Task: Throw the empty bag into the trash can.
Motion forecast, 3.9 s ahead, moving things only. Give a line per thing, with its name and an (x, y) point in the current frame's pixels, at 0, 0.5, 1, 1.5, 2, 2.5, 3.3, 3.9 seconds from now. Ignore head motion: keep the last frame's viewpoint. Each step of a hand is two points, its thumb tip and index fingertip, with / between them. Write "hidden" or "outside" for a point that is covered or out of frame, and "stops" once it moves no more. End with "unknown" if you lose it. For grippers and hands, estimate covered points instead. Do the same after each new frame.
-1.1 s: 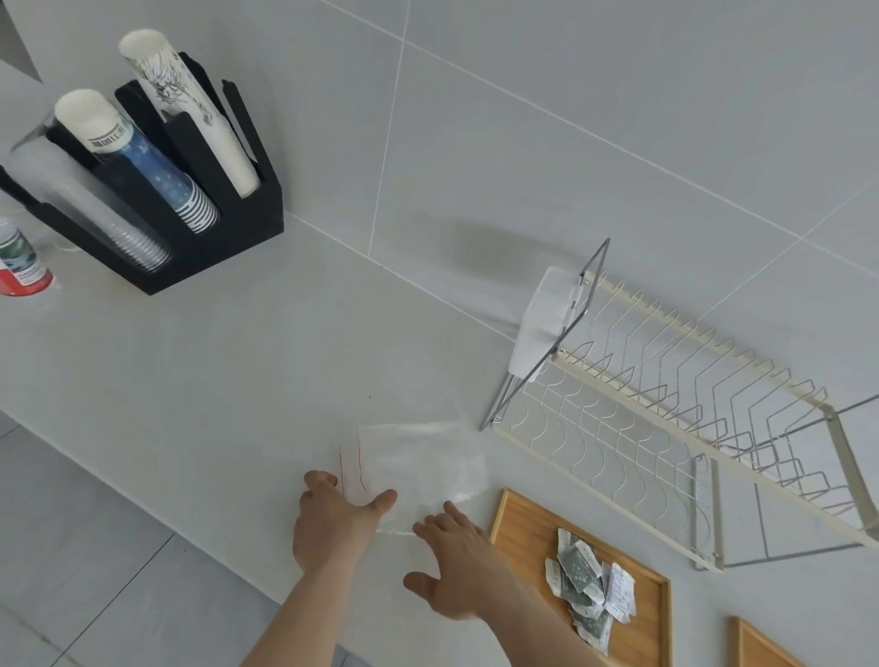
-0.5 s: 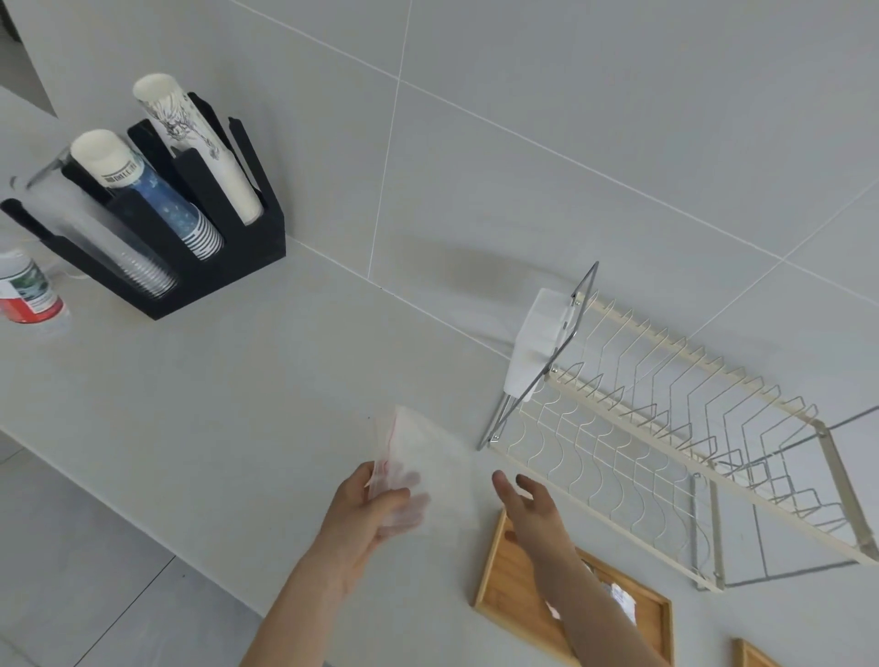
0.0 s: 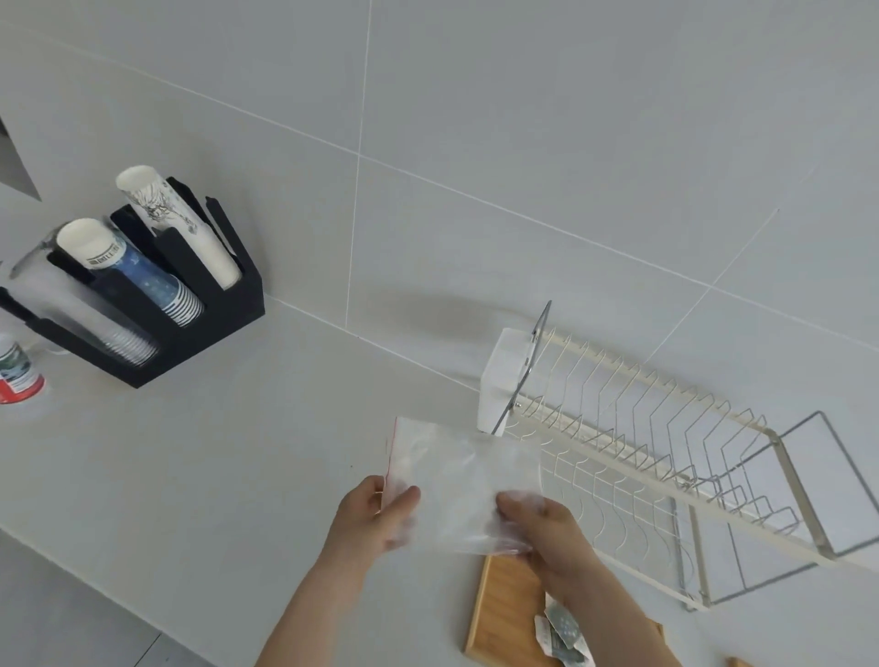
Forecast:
clear plastic zip bag: (463, 488) (502, 499) (589, 549) outside outside outside outside outside
left hand: (421, 495)/(412, 499) (445, 521)/(443, 508) (527, 561)/(526, 538) outside/(733, 656) outside outside outside outside
right hand: (496, 507)/(493, 510) (555, 534)/(548, 530) (648, 600)/(642, 600) outside outside unknown

